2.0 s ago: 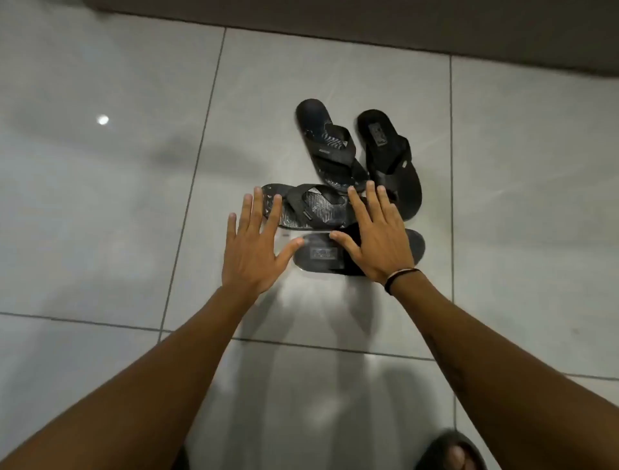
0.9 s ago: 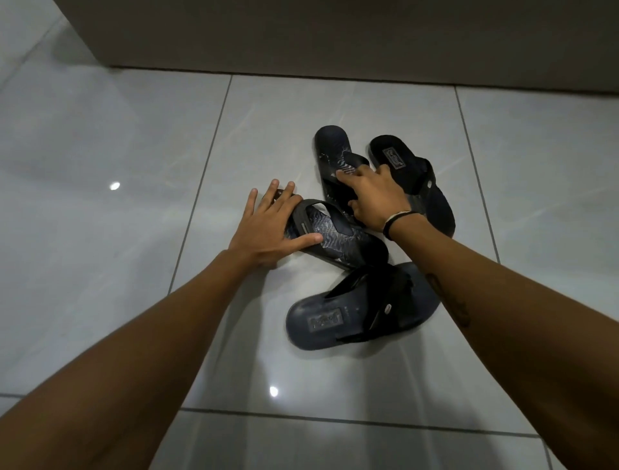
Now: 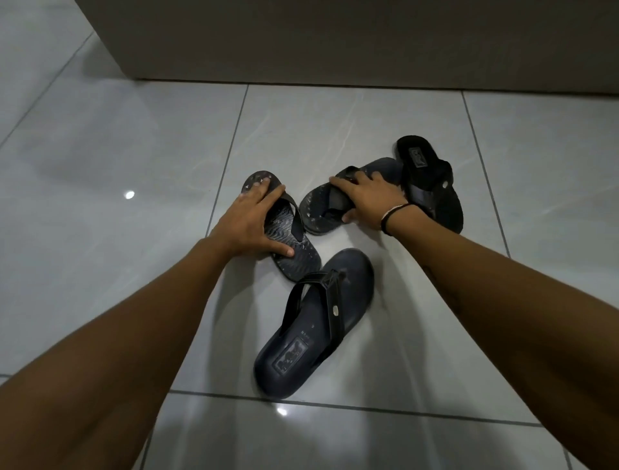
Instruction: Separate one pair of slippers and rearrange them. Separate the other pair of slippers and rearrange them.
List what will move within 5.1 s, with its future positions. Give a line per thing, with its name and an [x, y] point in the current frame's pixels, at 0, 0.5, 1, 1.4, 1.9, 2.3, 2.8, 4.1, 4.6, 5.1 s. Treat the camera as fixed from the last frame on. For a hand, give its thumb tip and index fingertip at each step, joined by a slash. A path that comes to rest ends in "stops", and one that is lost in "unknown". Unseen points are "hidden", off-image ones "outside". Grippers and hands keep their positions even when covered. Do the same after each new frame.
dark patterned flip-flop: [282, 228] [267, 225] [269, 223] [261, 228] stops
dark patterned flip-flop: [350, 195] [345, 194] [339, 190] [302, 207] stops
black flip-flop with heel label: [316, 323] [316, 323] [316, 323] [316, 323] [316, 323] [355, 321] [407, 288] [422, 263] [425, 248] [425, 244]
black flip-flop with heel label: [429, 184] [429, 184] [429, 184] [429, 184] [429, 184] [458, 210] [493, 229] [491, 251] stops
left hand: [294, 253]/[280, 184] [279, 256]/[271, 181] [282, 254]/[272, 182] [276, 254]/[256, 185] [329, 324]/[366, 254] [377, 321]/[380, 246] [414, 271]/[374, 231] [444, 280]/[408, 215] [446, 275]/[410, 219] [406, 225]/[383, 164]
right hand: [344, 219]/[334, 176] [364, 207]/[343, 169] [339, 220]/[342, 163] [307, 240]/[300, 177] [411, 209]/[422, 164] [449, 242]/[458, 219] [485, 252]/[491, 228] [501, 282]/[492, 224] [512, 286]/[501, 231] [467, 232]/[463, 188]

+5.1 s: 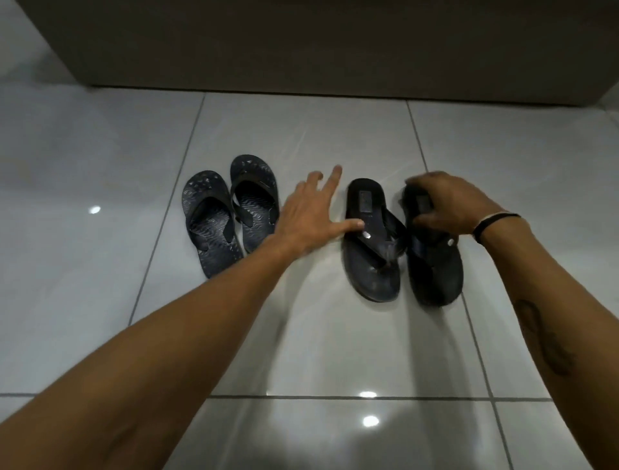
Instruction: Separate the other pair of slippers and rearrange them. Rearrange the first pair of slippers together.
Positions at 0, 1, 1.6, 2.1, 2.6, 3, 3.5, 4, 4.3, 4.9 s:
dark patterned flip-flop: [212, 223] [240, 209] [231, 221] [186, 229] [167, 232] [166, 232] [162, 230] [52, 233] [59, 229] [42, 227]
dark patterned flip-flop: [255, 204] [288, 292] [301, 287] [249, 220] [228, 229] [230, 230] [224, 233] [118, 243] [130, 240] [126, 220]
left hand: [348, 218]/[326, 162] [235, 238]/[223, 222] [220, 251]/[227, 194] [190, 263]/[182, 228] [180, 262]/[164, 229] [188, 265]/[180, 203] [180, 265]/[182, 208] [59, 272]/[80, 216] [70, 265]/[88, 212] [205, 214]/[198, 160]
right hand: [404, 222]/[400, 183] [268, 229]/[261, 195] [302, 318]/[279, 258] [222, 248]/[243, 202] [212, 266]/[214, 217] [213, 263]/[219, 198] [206, 272]/[212, 224] [84, 279]/[106, 230] [93, 276]/[115, 225] [260, 219]/[275, 171]

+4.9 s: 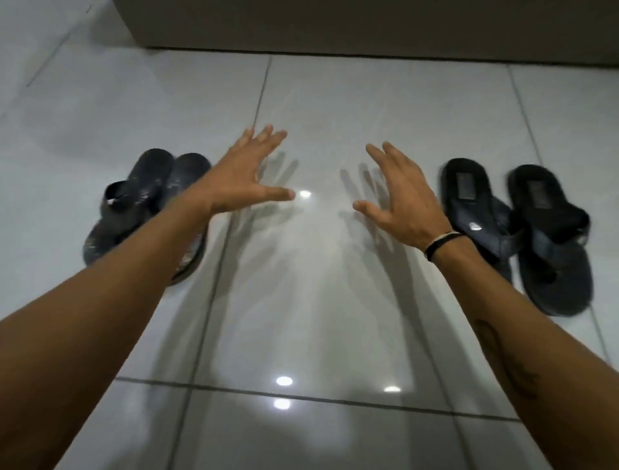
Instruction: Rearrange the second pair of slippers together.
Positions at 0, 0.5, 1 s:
black flip-flop with heel label: [477, 218] [459, 232] [578, 253]
black flip-flop with heel label: [549, 239] [547, 241] outside
left hand: [295, 194]/[285, 132] [486, 269]/[482, 191] [616, 294]/[607, 215]
right hand: [356, 203]/[375, 147] [536, 267]/[538, 206] outside

